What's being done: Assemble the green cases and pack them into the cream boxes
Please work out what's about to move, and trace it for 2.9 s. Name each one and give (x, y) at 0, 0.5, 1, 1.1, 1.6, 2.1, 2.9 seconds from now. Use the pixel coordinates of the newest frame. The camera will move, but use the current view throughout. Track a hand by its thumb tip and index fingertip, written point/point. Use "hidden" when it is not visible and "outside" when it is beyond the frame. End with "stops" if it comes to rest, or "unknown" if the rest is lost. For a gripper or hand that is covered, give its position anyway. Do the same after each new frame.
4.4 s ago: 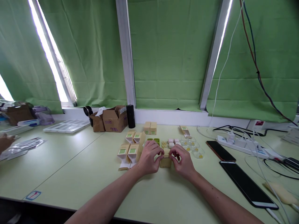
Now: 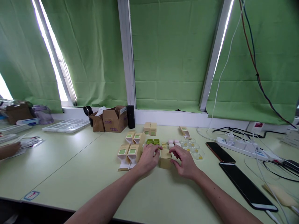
cream box with green label: (165, 159) (166, 159) (166, 158) (166, 158) (166, 158) (165, 150) (163, 133)
left hand: (158, 151)/(163, 150) (159, 151)/(160, 156) (157, 150)/(159, 156) (157, 150)/(159, 156) (164, 157)/(166, 148) (162, 153)/(169, 143) (165, 134)/(164, 129)
right hand: (173, 161)/(170, 155) (175, 154)/(172, 150) (176, 153)/(174, 149) (175, 153)/(174, 150) (175, 153)/(175, 154) (170, 169)/(169, 172) (165, 176)/(161, 174)

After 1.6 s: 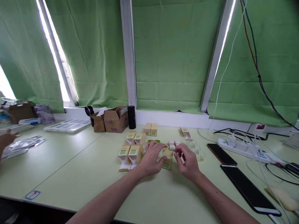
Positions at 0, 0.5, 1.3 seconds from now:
cream box with green label: (167, 159) (166, 151) (164, 134)
left hand: (165, 158)/(167, 149) (163, 154)/(170, 144) (165, 135)/(165, 130)
right hand: (176, 154)/(176, 155) (171, 170)/(170, 174) (166, 178)/(162, 176)

